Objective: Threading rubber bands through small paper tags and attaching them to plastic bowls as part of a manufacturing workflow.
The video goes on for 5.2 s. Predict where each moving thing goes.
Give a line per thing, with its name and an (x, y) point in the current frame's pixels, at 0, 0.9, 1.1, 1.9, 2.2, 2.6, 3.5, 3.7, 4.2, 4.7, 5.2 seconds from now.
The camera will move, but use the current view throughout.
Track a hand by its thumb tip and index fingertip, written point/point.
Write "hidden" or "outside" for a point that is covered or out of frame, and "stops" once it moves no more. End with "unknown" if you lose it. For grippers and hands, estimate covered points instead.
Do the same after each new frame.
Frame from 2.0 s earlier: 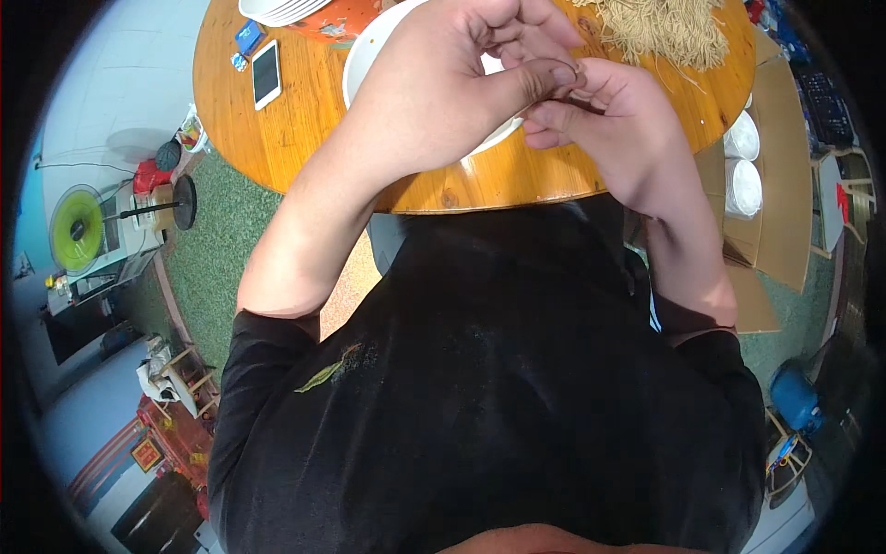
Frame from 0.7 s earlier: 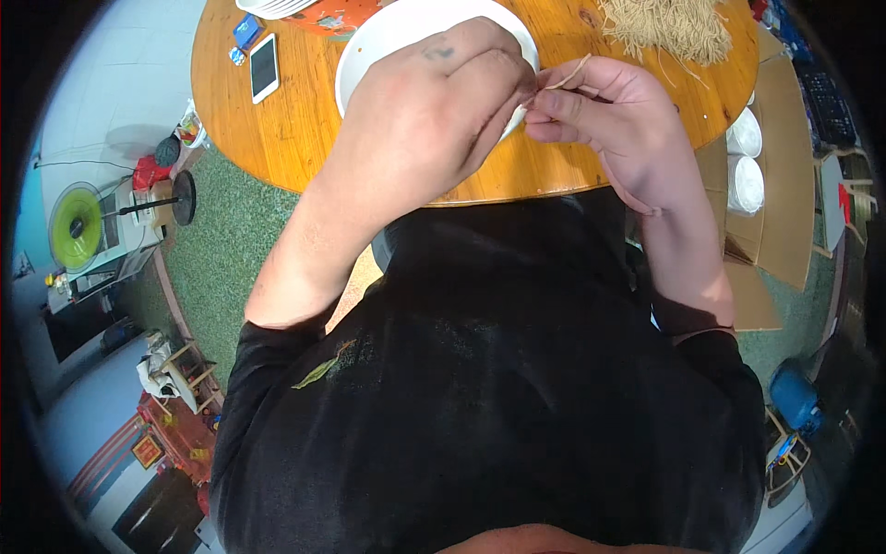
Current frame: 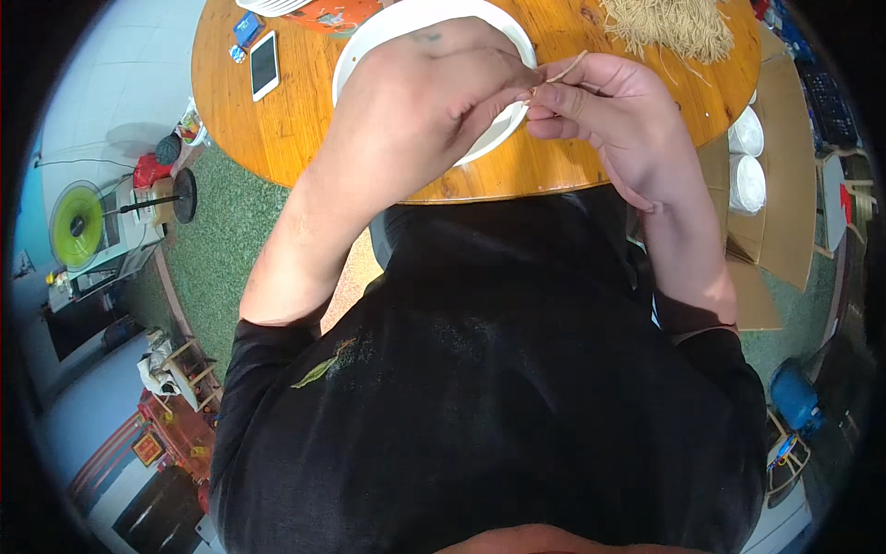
orange paper bucket with white interior: (436, 80) (431, 90) (428, 93) (429, 91) (432, 89) (432, 92) (427, 96) stops
piece of tan twine: (556, 78) (549, 81) (552, 85) (553, 86) (556, 89) (558, 93) (553, 92) (553, 90) (541, 94) stops
left hand: (507, 94)/(521, 75) (515, 114)/(520, 79) (517, 112)/(515, 70) (520, 105)/(507, 74) (515, 102)/(501, 66) (521, 107)/(510, 71) (529, 112)/(520, 85) (538, 107)/(530, 80) (528, 121)/(520, 97) (517, 112)/(510, 79) (534, 121)/(523, 101)
right hand: (545, 87)/(529, 90) (537, 93)/(530, 100) (543, 91)/(534, 97) (550, 93)/(537, 100) (548, 97)/(533, 101) (540, 112)/(540, 110) (539, 105)/(548, 98) (540, 104)/(542, 88) (543, 104)/(533, 96) (539, 109)/(529, 98) (534, 116)/(536, 107)

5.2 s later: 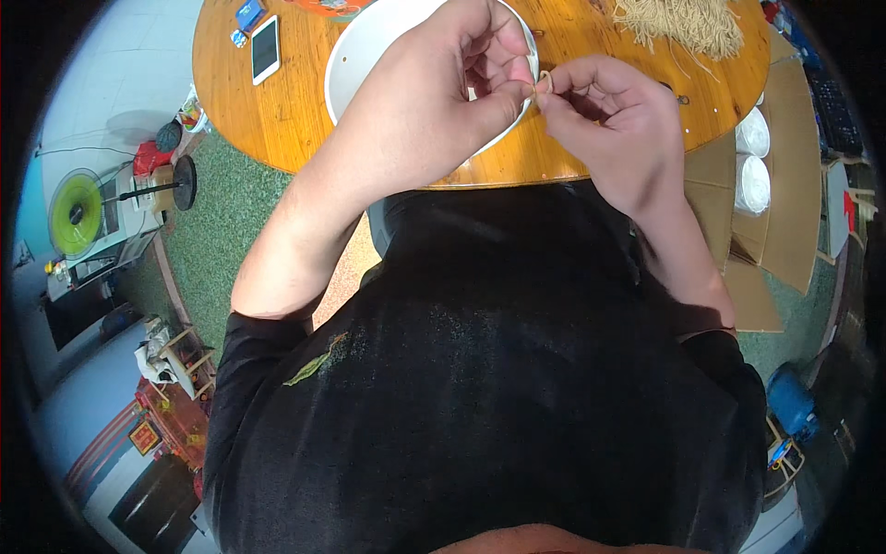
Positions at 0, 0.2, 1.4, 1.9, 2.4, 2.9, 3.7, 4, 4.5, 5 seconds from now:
piece of tan twine: (544, 80) (543, 77) (544, 88) (545, 88) (544, 87) (551, 89) (547, 85) (550, 86) (558, 94) (538, 108)
left hand: (541, 102)/(530, 79) (541, 101)/(529, 84) (522, 99)/(516, 60) (538, 106)/(531, 85) (542, 92)/(528, 68) (524, 90)/(526, 60) (530, 87)/(522, 43) (519, 85)/(505, 46) (521, 98)/(519, 74) (495, 159)/(527, 118)
right hand: (540, 100)/(542, 91) (541, 98)/(544, 86) (552, 98)/(542, 86) (541, 103)/(544, 87) (549, 88)/(549, 83) (540, 98)/(554, 95) (549, 95)/(561, 81) (561, 95)/(566, 81) (584, 98)/(579, 85) (546, 131)/(547, 107)

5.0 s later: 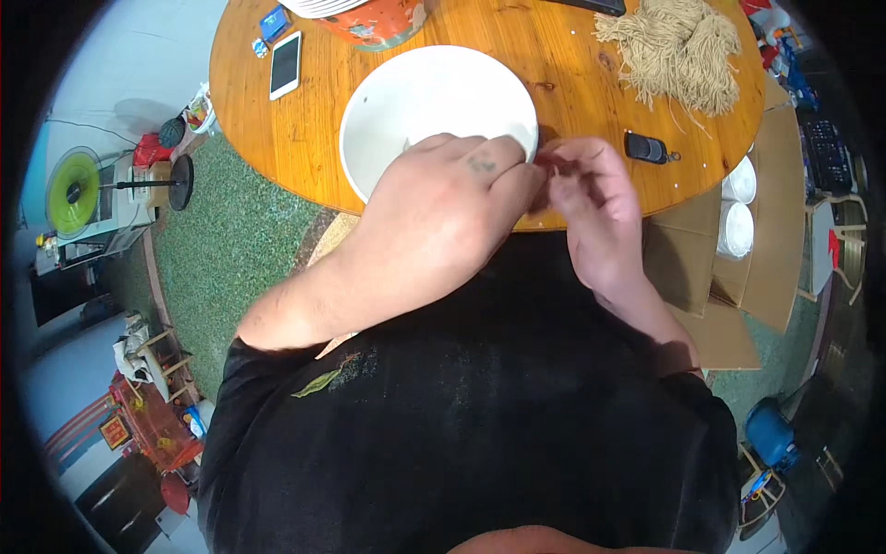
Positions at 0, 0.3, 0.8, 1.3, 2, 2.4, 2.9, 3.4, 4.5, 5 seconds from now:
orange paper bucket with white interior: (439, 127) (469, 100) (440, 90) (426, 93) (400, 101) (410, 110) (420, 108) (420, 108) (457, 89) (459, 91)
piece of tan twine: (545, 166) (501, 215) (527, 182) (513, 172) (490, 72) (478, 80) (493, 81) (508, 101) (542, 65) (545, 67)
left hand: (502, 210)/(536, 176) (455, 202)/(477, 170) (410, 180)/(404, 163) (393, 226)/(386, 198) (398, 194)/(389, 158) (495, 215)/(476, 157) (512, 172)/(504, 162) (518, 174)/(511, 162) (517, 155)/(516, 117) (518, 166)/(521, 125)
right hand: (550, 187)/(552, 164) (544, 248)/(543, 236) (654, 246)/(638, 239) (657, 212)/(613, 215) (674, 99)/(611, 90) (595, 65)/(538, 59) (565, 87)/(544, 64) (534, 169)/(530, 153) (537, 146)/(544, 140) (534, 145)/(543, 141)

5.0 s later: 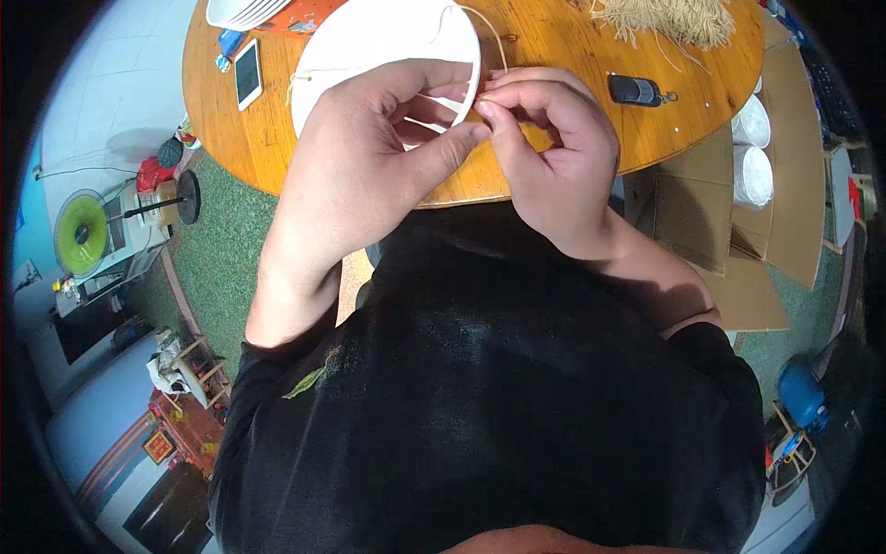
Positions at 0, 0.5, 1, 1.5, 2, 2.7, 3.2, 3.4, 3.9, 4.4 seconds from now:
orange paper bucket with white interior: (388, 66) (391, 76) (390, 76) (399, 83) (402, 85) (399, 90) stops
piece of tan twine: (478, 17) (479, 15) (469, 37) (389, 63) (385, 74) (368, 86) (366, 83) (365, 91) (459, 120) (459, 117)
left hand: (470, 133)/(468, 86) (457, 106)/(460, 101) (467, 107)/(465, 100) (469, 120)/(475, 115) (480, 125)/(481, 122) (488, 123)/(488, 105) (490, 140)/(495, 118) (494, 140)/(493, 132) (492, 125)/(484, 121) (485, 121)/(479, 121)
right hand: (486, 106)/(493, 100) (490, 115)/(496, 105) (522, 103)/(538, 108) (518, 122)/(549, 115) (502, 133)/(529, 124) (515, 123)/(555, 124) (523, 126)/(569, 127) (522, 131)/(573, 133) (523, 121)/(564, 110) (516, 127)/(520, 107)

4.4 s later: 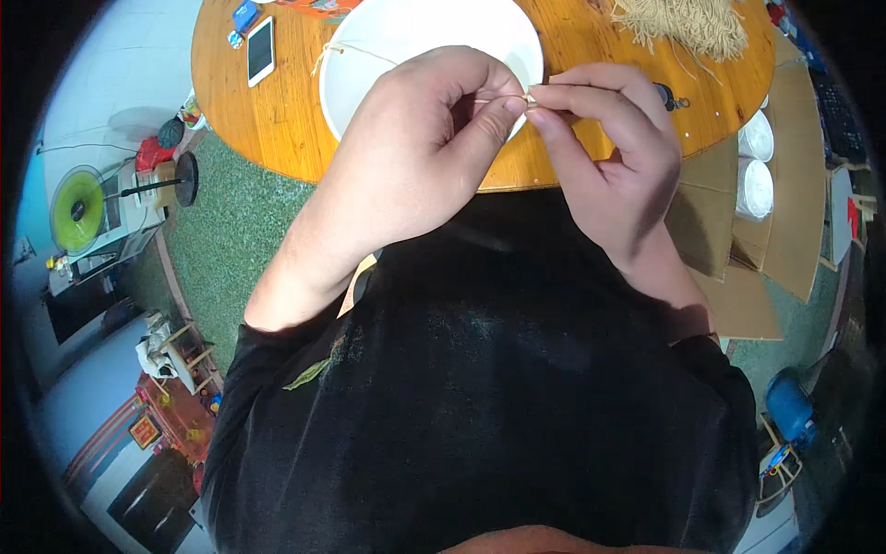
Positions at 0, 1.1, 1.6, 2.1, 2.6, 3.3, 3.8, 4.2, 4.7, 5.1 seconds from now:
orange paper bucket with white interior: (431, 72) (431, 74) (430, 74) (420, 76) (413, 74) (443, 70) (438, 75) (446, 75) (449, 81) (442, 89)
piece of tan twine: (485, 100) (496, 98) (526, 103) (470, 91) (506, 85) (509, 81) (539, 90) (560, 51) (558, 60) (560, 60)
left hand: (511, 105)/(503, 105) (521, 132)/(523, 105) (509, 119)/(504, 103) (515, 105)/(514, 103) (487, 80)/(490, 55) (495, 77)/(496, 41) (544, 74)/(578, 38) (536, 105)/(551, 89) (539, 99)/(530, 86) (541, 112)/(537, 71)
right hand: (540, 115)/(547, 94) (553, 106)/(531, 103) (538, 116)/(532, 100) (518, 112)/(528, 96) (562, 88)/(540, 81) (557, 77)/(544, 78) (544, 96)/(533, 88) (561, 84)/(549, 86) (561, 92)/(548, 91) (568, 94)/(551, 89)

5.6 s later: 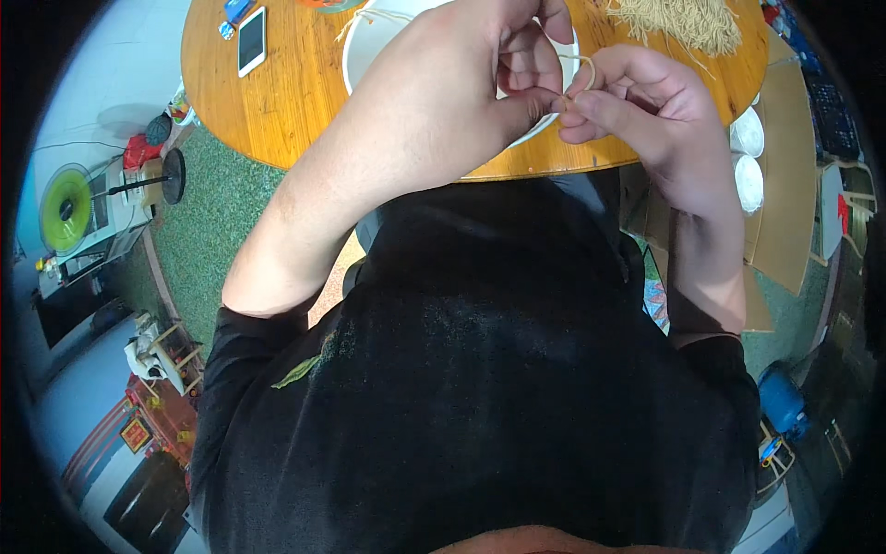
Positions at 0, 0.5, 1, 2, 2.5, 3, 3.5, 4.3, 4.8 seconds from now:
orange paper bucket with white interior: (461, 69) (456, 66) (455, 75) (454, 71) (448, 69) (452, 64) (448, 48) (425, 83) hidden
piece of tan twine: (581, 60) (573, 73) (570, 91) (559, 89) (557, 81) (562, 75) (534, 104) (281, 45) outside
left hand: (548, 105)/(555, 49) (572, 105)/(584, 64) (542, 98)/(549, 60) (535, 92)/(550, 52) (534, 80)/(542, 36) (514, 100)/(535, 82) (499, 126)/(502, 109) (238, 200)/(293, 200) (418, 105)/(373, 54)
right hand: (588, 96)/(576, 88) (589, 109)/(584, 97) (563, 102)/(579, 99) (559, 104)/(574, 99) (564, 101)/(580, 93) (587, 87)/(598, 77) (567, 89)/(578, 78) (612, 106)/(498, 54) unknown

